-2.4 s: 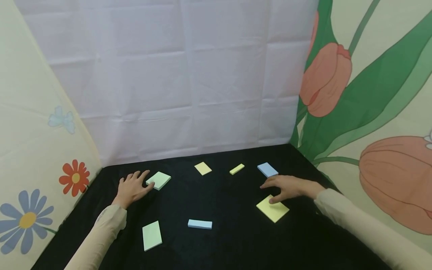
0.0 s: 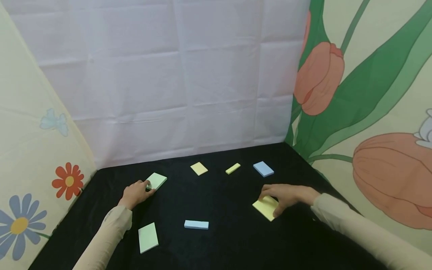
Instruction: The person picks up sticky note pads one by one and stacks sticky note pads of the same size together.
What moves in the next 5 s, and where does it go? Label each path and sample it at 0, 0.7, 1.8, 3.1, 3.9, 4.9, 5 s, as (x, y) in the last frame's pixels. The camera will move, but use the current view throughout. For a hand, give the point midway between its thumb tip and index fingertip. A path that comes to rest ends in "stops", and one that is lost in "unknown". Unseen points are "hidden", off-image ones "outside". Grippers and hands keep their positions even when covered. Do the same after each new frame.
large yellow square sticky note pad: (269, 208) (267, 208) (268, 207) (267, 207) (265, 206) (258, 204) (257, 204)
right hand: (275, 210) (273, 210) (276, 211) (277, 210) (274, 208) (265, 206) (264, 206)

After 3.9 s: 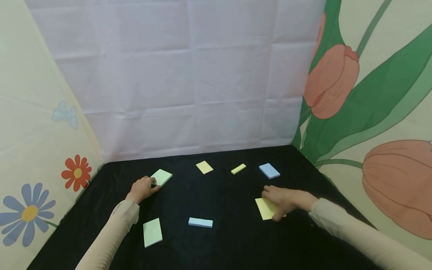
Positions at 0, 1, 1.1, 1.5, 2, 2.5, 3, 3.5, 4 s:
large yellow square sticky note pad: (270, 208) (263, 206) (262, 206) (253, 206) (241, 207) (234, 210) (228, 213) stops
right hand: (279, 211) (270, 209) (269, 208) (260, 207) (248, 208) (241, 211) (235, 214) stops

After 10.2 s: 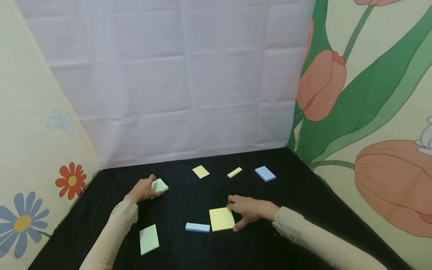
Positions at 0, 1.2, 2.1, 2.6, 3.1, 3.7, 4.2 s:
large green square sticky note pad: (159, 187) (160, 188) (166, 191) (170, 194) (174, 196) (177, 197) (181, 198)
left hand: (168, 187) (170, 188) (177, 191) (181, 193) (185, 196) (188, 197) (193, 199)

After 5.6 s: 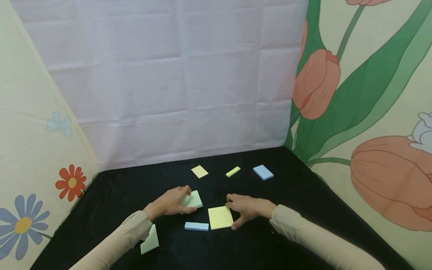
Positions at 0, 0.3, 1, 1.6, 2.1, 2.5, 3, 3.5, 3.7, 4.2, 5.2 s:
large green square sticky note pad: (191, 200) (193, 202) (198, 201) (207, 204) (211, 206) (214, 207) (218, 209) (220, 212) (221, 213) stops
left hand: (202, 202) (204, 204) (210, 204) (218, 208) (222, 208) (225, 209) (230, 212) (232, 215) (233, 216) stops

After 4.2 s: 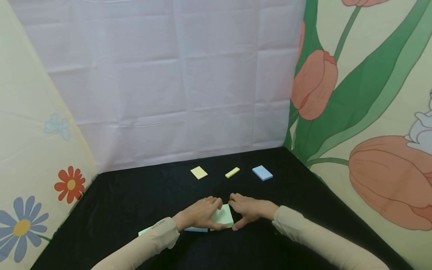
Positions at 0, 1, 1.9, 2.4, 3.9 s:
left hand: (232, 219) (232, 220) (233, 220) (234, 218) (224, 210)

